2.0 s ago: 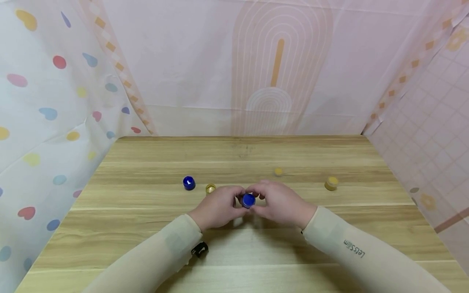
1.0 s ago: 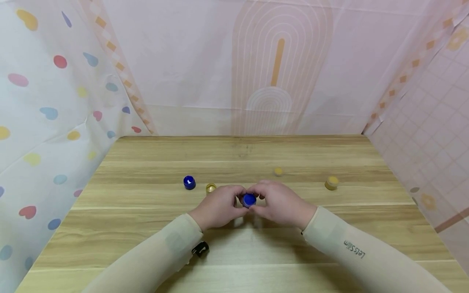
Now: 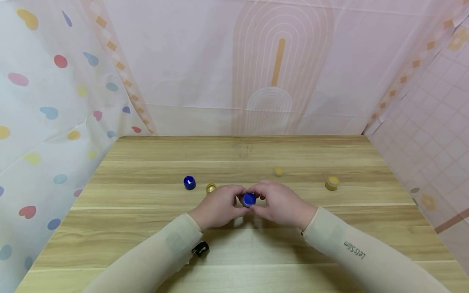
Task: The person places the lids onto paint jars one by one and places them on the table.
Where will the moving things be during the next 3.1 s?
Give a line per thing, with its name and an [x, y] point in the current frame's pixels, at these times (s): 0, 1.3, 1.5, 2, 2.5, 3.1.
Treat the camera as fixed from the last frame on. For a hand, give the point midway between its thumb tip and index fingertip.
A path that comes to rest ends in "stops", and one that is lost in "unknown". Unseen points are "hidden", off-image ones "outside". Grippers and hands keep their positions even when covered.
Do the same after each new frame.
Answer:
blue paint jar lid: [249, 198] [249, 200] [249, 200] [249, 198] [266, 187] [298, 180]
small blue paint jar: [248, 203] [248, 204] [248, 204] [247, 202] [263, 192] [295, 185]
left hand: [238, 205] [238, 206] [237, 205] [238, 205] [235, 193] [201, 179]
right hand: [237, 202] [237, 203] [237, 202] [236, 203] [252, 191] [286, 183]

